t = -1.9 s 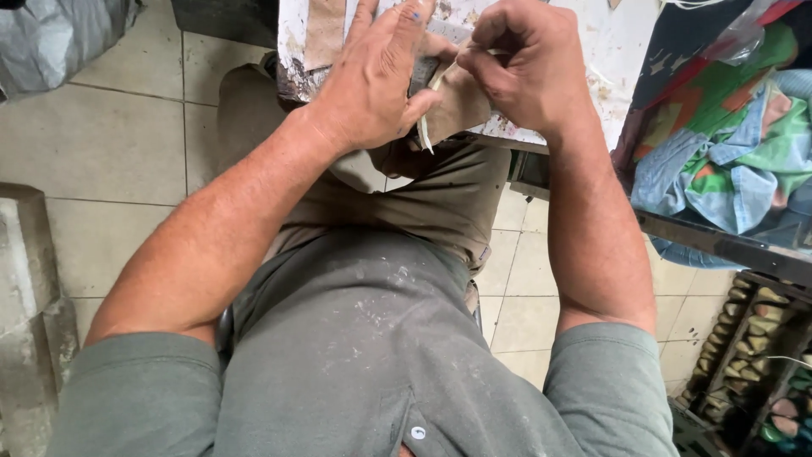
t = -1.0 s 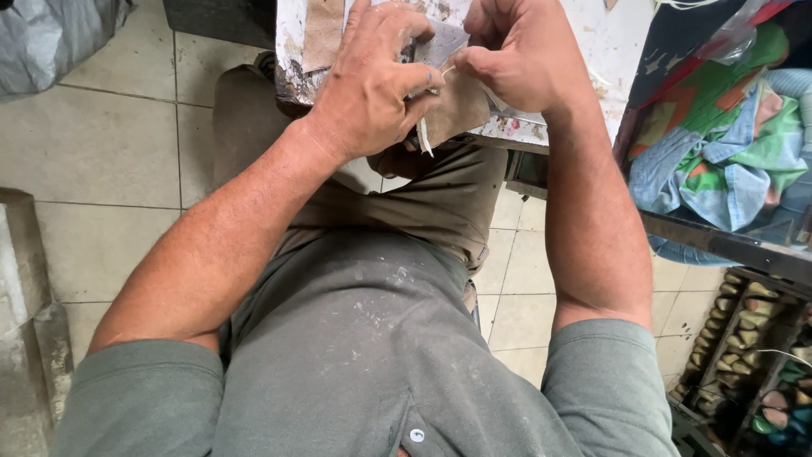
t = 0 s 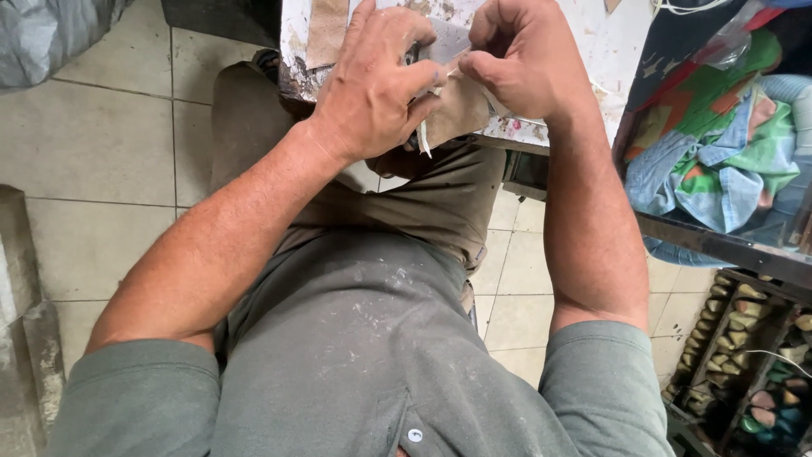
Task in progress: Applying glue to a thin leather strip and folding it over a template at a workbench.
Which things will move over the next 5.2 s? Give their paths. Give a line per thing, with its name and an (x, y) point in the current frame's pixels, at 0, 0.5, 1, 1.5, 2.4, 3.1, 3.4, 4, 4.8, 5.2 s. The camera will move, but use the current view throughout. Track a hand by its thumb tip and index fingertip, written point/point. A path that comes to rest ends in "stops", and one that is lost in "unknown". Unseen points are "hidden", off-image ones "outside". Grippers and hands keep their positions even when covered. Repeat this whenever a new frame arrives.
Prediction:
tan leather piece: (461, 102) (465, 100) (464, 100) (464, 101) (468, 101) (473, 101) (472, 100) (471, 107) (482, 117) (524, 86)
thin cream strip: (452, 71) (459, 73) (446, 74) (448, 71) (452, 71) (453, 65) (452, 64) (447, 73) (475, 66) (537, 67)
left hand: (441, 90)/(424, 82) (443, 98)/(421, 86) (445, 100)/(416, 91) (444, 84)/(426, 87) (441, 82)/(418, 98) (446, 98)/(429, 94) (449, 94)/(427, 96) (440, 102)/(427, 94) (456, 106)/(455, 103) (461, 98)/(453, 101)
right hand: (471, 61)/(485, 55) (467, 74)/(459, 63) (461, 62)/(477, 53) (469, 65)/(474, 52) (460, 66)/(475, 61) (472, 61)/(466, 62) (471, 54)/(466, 55) (470, 59)/(461, 56) (477, 57)/(492, 52) (586, 68)/(599, 36)

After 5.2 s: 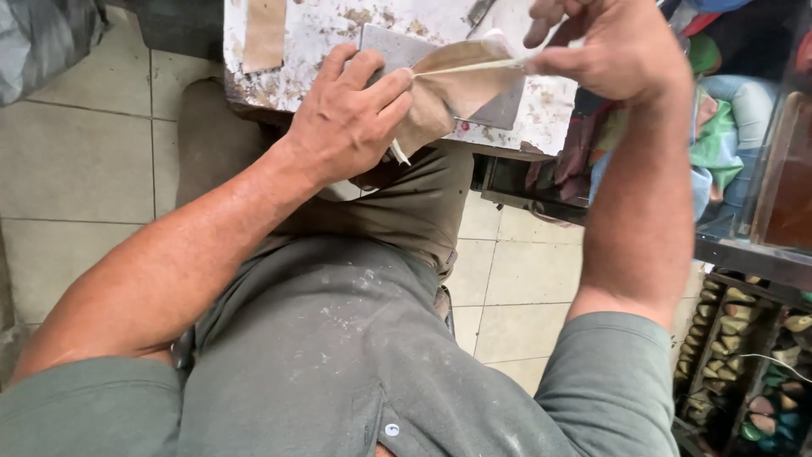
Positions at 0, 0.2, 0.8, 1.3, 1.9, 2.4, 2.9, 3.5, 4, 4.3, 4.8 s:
tan leather piece: (454, 84) (456, 96) (465, 85) (456, 78) (432, 88) (417, 125) (413, 113) (421, 112) (416, 114) (410, 118) (410, 119)
thin cream strip: (469, 67) (477, 73) (469, 36) (507, 47) (445, 75) (399, 80) (405, 75) (410, 76) (402, 75) stops
left hand: (395, 96)/(390, 101) (396, 97)/(395, 103) (397, 87)/(394, 105) (398, 100)/(400, 102) (388, 107)/(387, 113) (388, 121)/(386, 99) (367, 156)/(356, 115) (400, 120)/(396, 93) (401, 130)/(397, 88) stops
right hand: (521, 69)/(528, 38) (538, 88)/(534, 42) (523, 86)/(529, 48) outside (537, 63)/(563, 14) (417, 71)/(408, 67) (422, 58)/(425, 55) (424, 63)/(434, 51) (421, 63)/(422, 60) (418, 62)/(416, 65) (420, 63)/(418, 68)

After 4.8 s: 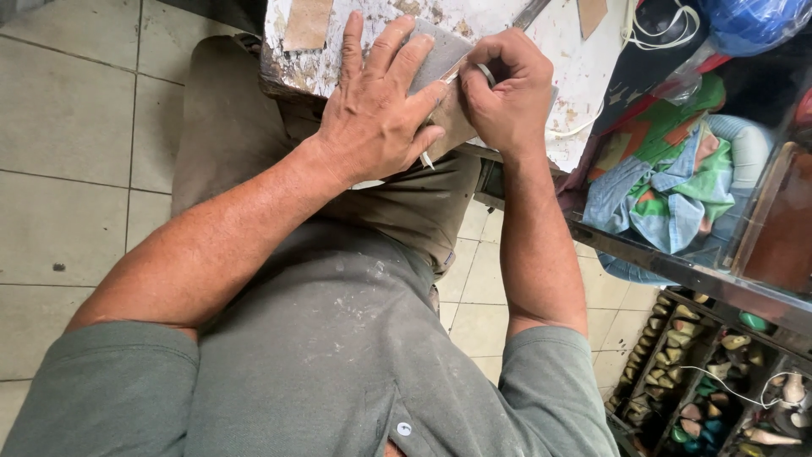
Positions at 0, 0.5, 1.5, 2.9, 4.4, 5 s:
tan leather piece: (454, 119) (456, 118) (447, 123) (459, 118) (468, 103) (467, 110)
left hand: (440, 131)/(441, 85) (442, 111)/(437, 91) (452, 80)/(438, 55) (448, 90)/(428, 64) (451, 90)/(437, 98) (452, 93)/(447, 91)
right hand: (473, 63)/(473, 69) (474, 62)/(475, 69) (471, 67)/(468, 69) (462, 79)/(470, 70) (481, 58)/(489, 58) (475, 63)/(477, 62)

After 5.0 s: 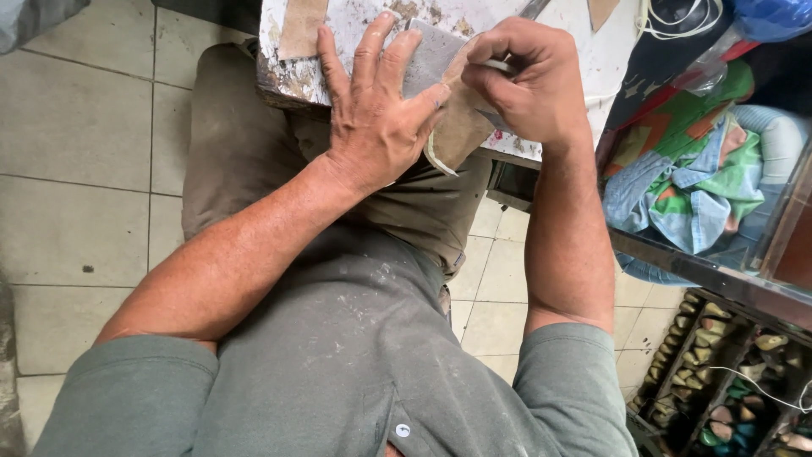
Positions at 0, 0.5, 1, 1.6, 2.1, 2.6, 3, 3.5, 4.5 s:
thin cream strip: (454, 67) (452, 70) (450, 75) (456, 67) (464, 76) (467, 85) (457, 79) (462, 69) (462, 68)
left hand: (448, 97)/(443, 95) (448, 98)/(443, 90) (446, 103)/(445, 88) (446, 122)/(447, 77) (452, 156)/(443, 97) (448, 166)/(446, 93) (442, 164)/(444, 96) (439, 160)/(444, 94) (453, 165)/(446, 87)
right hand: (472, 65)/(473, 64) (468, 55)/(472, 58) (467, 57)/(472, 63) (463, 62)/(464, 63) (458, 79)/(469, 73) (466, 82)/(477, 81) (481, 74)/(468, 69) (475, 72)/(469, 65) (466, 70)/(464, 70)

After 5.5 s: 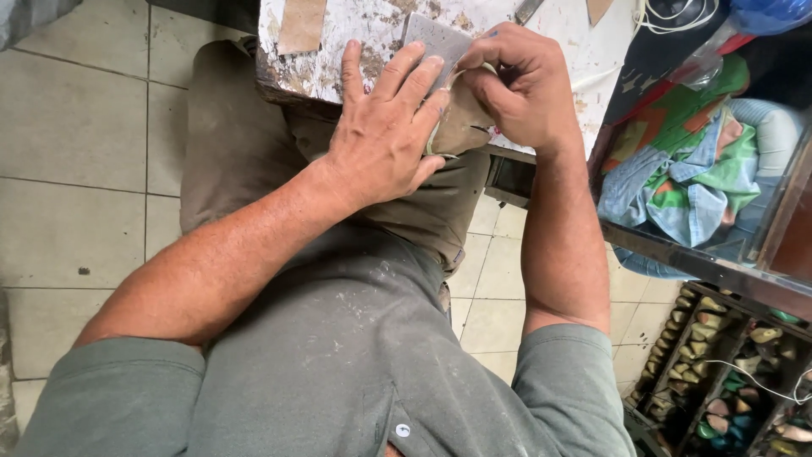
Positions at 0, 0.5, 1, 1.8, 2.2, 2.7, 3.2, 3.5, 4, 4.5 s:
thin cream strip: (458, 74) (459, 75) (452, 75) (480, 70) (455, 74) (464, 83) (451, 77) (465, 86) (448, 76) (445, 77)
left hand: (441, 166)/(442, 93) (435, 156)/(439, 98) (421, 152)/(442, 93) (443, 150)/(447, 82) (442, 158)/(439, 87) (430, 146)/(436, 102) (415, 140)/(423, 108) (409, 135)/(429, 103) (415, 151)/(430, 100) (400, 126)/(430, 96)
right hand: (480, 73)/(463, 68) (471, 74)/(478, 77) (469, 65)/(483, 61) (475, 69)/(475, 77) (460, 66)/(478, 54) (460, 81)/(473, 76) (458, 74)/(466, 65) (466, 93)/(470, 78) (466, 68)/(456, 64) (457, 65)/(457, 65)

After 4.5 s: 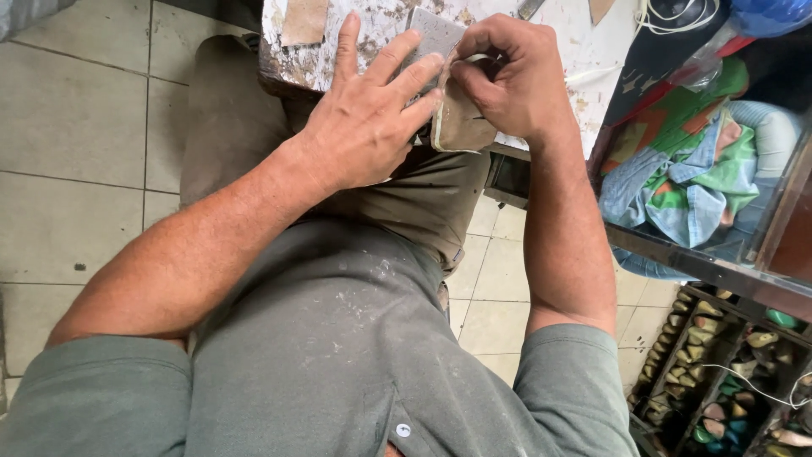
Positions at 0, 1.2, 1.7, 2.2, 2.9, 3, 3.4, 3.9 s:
thin cream strip: (448, 74) (461, 60) (457, 71) (464, 59) (451, 67) (450, 69) (474, 64) (457, 73)
left hand: (403, 123)/(433, 93) (426, 124)/(438, 81) (429, 124)/(435, 89) (427, 132)/(432, 88) (423, 121)/(438, 83) (422, 117)/(440, 85) (420, 131)/(432, 110) (413, 130)/(429, 111)
right hand: (460, 62)/(460, 61) (457, 66)/(466, 58) (456, 68)/(482, 49) (465, 57)/(482, 54) (468, 57)/(478, 52) (466, 56)/(479, 46) (488, 58)/(508, 39) (464, 69)/(468, 64)

